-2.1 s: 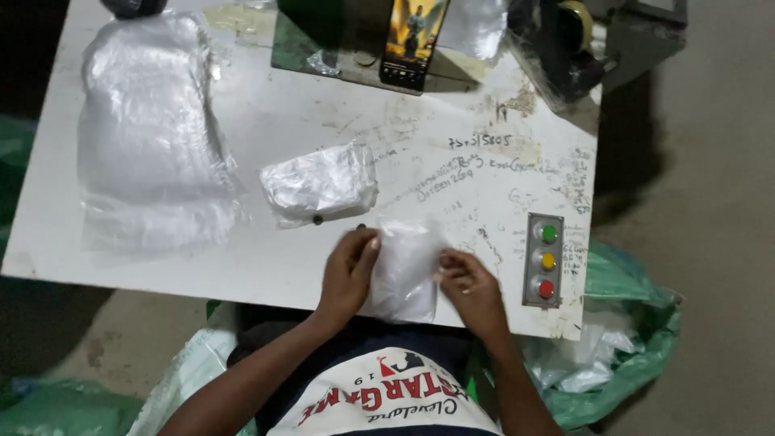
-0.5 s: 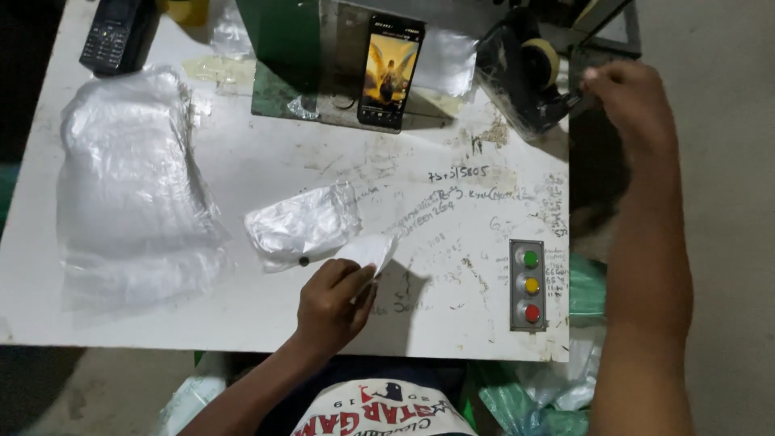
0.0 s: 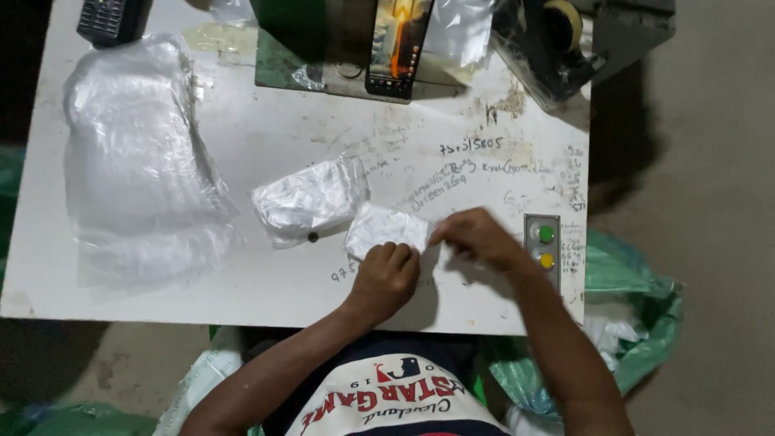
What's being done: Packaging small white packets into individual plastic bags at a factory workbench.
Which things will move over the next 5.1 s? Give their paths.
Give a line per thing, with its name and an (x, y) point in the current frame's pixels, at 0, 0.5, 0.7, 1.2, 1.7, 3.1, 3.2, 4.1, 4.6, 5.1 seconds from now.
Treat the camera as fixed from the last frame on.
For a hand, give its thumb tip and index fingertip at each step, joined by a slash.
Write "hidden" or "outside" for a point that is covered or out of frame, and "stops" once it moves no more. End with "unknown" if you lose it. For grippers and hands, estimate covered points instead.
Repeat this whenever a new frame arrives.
small white packet in clear bag: (387, 231) (404, 192) (400, 166) (400, 166) (400, 166) (400, 166) (400, 166) (397, 177) (650, 361) hidden
small white packet in clear bag: (310, 199) (302, 205) (358, 225) (387, 286) (382, 302) (352, 223) (356, 226) (395, 167) (650, 359) hidden
left hand: (410, 254)/(415, 254) (379, 227)/(342, 169) (365, 228)/(366, 219) (379, 269)/(369, 239) (375, 269)/(375, 269) (367, 252)/(358, 248) (374, 245)/(377, 249) (365, 220)/(352, 202) (363, 234)/(362, 221) (353, 188)/(345, 172)
right hand: (432, 229)/(434, 243) (421, 207)/(451, 167) (404, 241)/(412, 173) (395, 263)/(397, 230) (398, 267)/(397, 268) (587, 136)/(579, 129) (515, 159)/(503, 165) (398, 190)/(422, 156) (654, 360)/(639, 364) (494, 168)/(499, 161)

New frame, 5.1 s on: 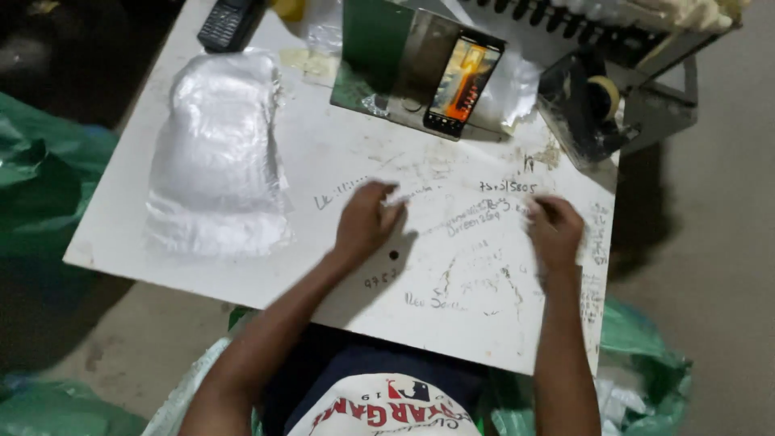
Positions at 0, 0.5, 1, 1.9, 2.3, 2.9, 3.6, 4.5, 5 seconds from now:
white packet of folded plastic sleeves: hidden (323, 28) (323, 28) (324, 29) (304, 23) (391, 249) (404, 244) (397, 242) (408, 262)
white packet of folded plastic sleeves: hidden (516, 90) (516, 90) (502, 109) (523, 99) (512, 175) stops
left hand: (404, 201)/(397, 187) (331, 89)/(332, 102) (335, 97)/(332, 105) (293, 5)/(278, 22) (316, 34)/(307, 30) (388, 228)/(391, 210) (394, 246)/(402, 240) (392, 227)/(386, 223) (189, 207)/(187, 208)
right hand: (529, 207)/(534, 201) (512, 147)/(509, 151) (510, 151)/(505, 155) (505, 66)/(519, 65) (519, 110)/(531, 89) (393, 254)/(399, 235) (410, 270)/(409, 249) (390, 264)/(416, 221) (415, 263)/(419, 243)

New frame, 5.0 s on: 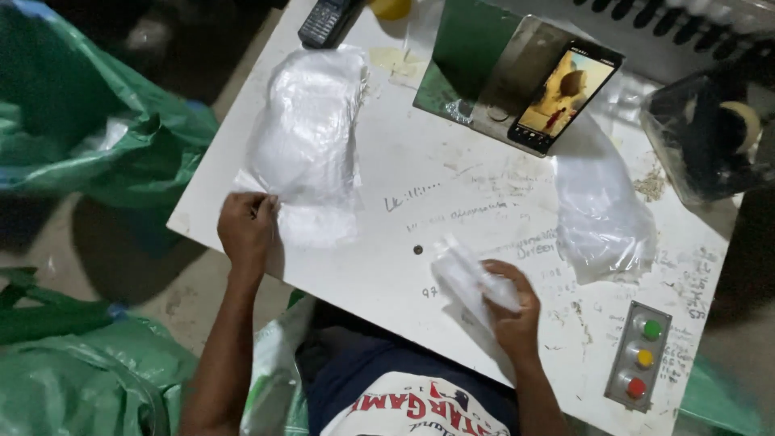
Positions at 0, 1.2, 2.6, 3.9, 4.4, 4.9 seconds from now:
white packet of folded plastic sleeves: (475, 288) (482, 299) (454, 229) (476, 296) (467, 318) (468, 325)
clear plastic bag: (291, 212) (453, 273) (442, 222) (474, 299) (463, 321) (463, 329)
left hand: (270, 199)/(268, 199) (460, 272)/(448, 271) (449, 275)/(464, 260) (455, 263)/(463, 270) (452, 288)/(462, 275) (459, 297)/(455, 298)
right hand: (480, 288)/(487, 269) (484, 302)/(491, 278) (473, 250)/(457, 241) (479, 325)/(478, 307) (484, 291)/(477, 280) (480, 300)/(484, 299)

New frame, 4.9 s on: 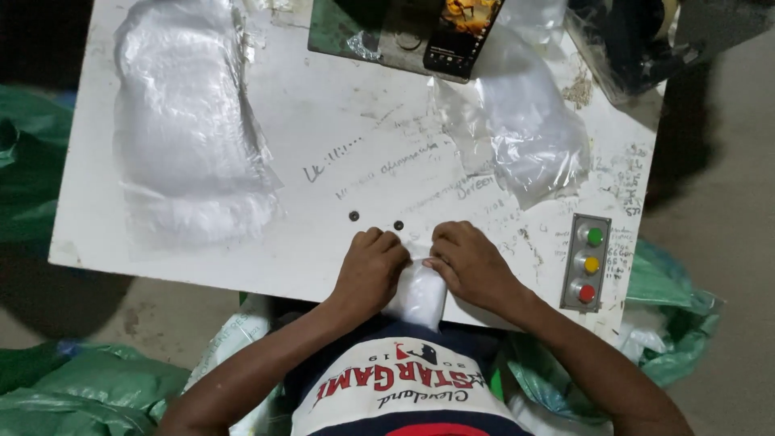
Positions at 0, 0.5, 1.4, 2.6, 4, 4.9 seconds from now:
white packet of folded plastic sleeves: (418, 291) (413, 294) (404, 191) (411, 229) (344, 153) (344, 153)
white packet of folded plastic sleeves: (529, 127) (529, 127) (529, 127) (529, 127) (495, 220) (446, 204)
clear plastic bag: (418, 291) (413, 294) (404, 191) (411, 229) (344, 153) (344, 153)
left hand: (407, 259)/(404, 261) (410, 263)/(404, 251) (405, 218)/(404, 211) (410, 199)/(407, 206) (480, 201)/(485, 194) (426, 203)/(381, 165)
right hand: (428, 258)/(433, 256) (429, 263)/(435, 273) (702, 63)/(702, 63) (419, 202)/(429, 227) (493, 211)/(501, 191) (452, 220)/(451, 192)

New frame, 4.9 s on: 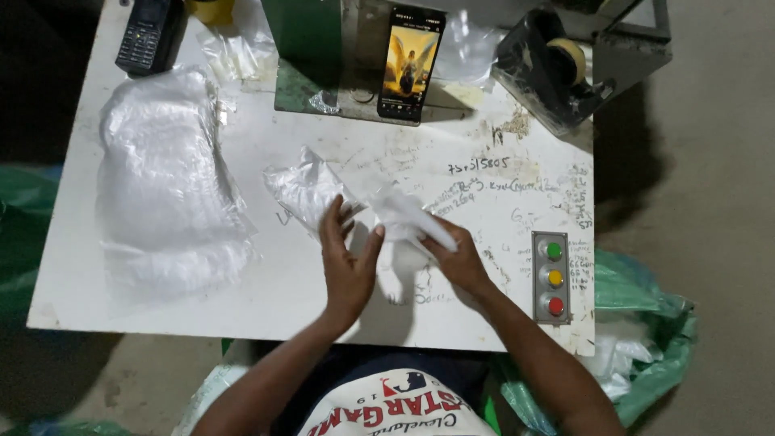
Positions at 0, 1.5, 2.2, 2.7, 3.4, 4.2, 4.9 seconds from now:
white packet of folded plastic sleeves: (409, 230) (554, 258) (452, 267) (461, 244) (459, 213) (419, 240) (410, 216)
clear plastic bag: hidden (452, 245) (435, 233) (454, 241) (461, 213) (419, 239) (410, 214)
left hand: (380, 227)/(339, 198) (422, 223)/(432, 231) (429, 240)/(422, 236) (445, 251)/(467, 242) (478, 249)/(479, 247) (418, 233)/(426, 207) (430, 234)/(437, 200)
right hand: (416, 244)/(412, 218) (555, 251)/(560, 240) (449, 272)/(457, 251) (471, 246)/(465, 239) (465, 243)/(458, 262) (503, 190)/(518, 163) (441, 173)/(435, 145)

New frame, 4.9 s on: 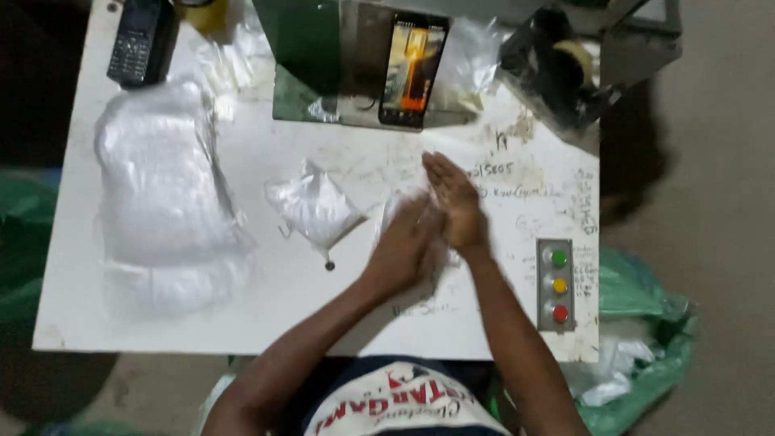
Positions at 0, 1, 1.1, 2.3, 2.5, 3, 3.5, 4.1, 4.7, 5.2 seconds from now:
white packet of folded plastic sleeves: (315, 207) (315, 207) (315, 207) (315, 207) (315, 207) (315, 207) (309, 218) (647, 358) hidden hidden
white packet of folded plastic sleeves: (415, 228) (412, 323) (410, 327) (390, 239) (395, 241) (413, 260) (301, 208) (651, 357) hidden hidden
clear plastic bag: (315, 207) (315, 207) (315, 207) (315, 207) (315, 207) (315, 207) (309, 218) (647, 358) hidden hidden
clear plastic bag: (415, 228) (412, 323) (410, 327) (390, 239) (395, 241) (413, 260) (301, 208) (651, 357) hidden hidden
left hand: (436, 244)/(442, 210) (397, 300)/(400, 287) (400, 299)/(397, 292) (395, 265)/(393, 259) (416, 272)/(412, 267) (406, 262)/(406, 265) (274, 222)/(260, 218) (379, 261)/(374, 239) (313, 179)/(306, 171) (292, 158)/(294, 156)
right hand: (446, 183)/(439, 153) (427, 288)/(420, 282) (422, 298)/(419, 293) (629, 101)/(631, 102) (605, 163)/(597, 159) (408, 268)/(413, 218) (302, 231)/(316, 181) (636, 373)/(662, 363) (457, 172)/(460, 164) (409, 111)/(427, 85)

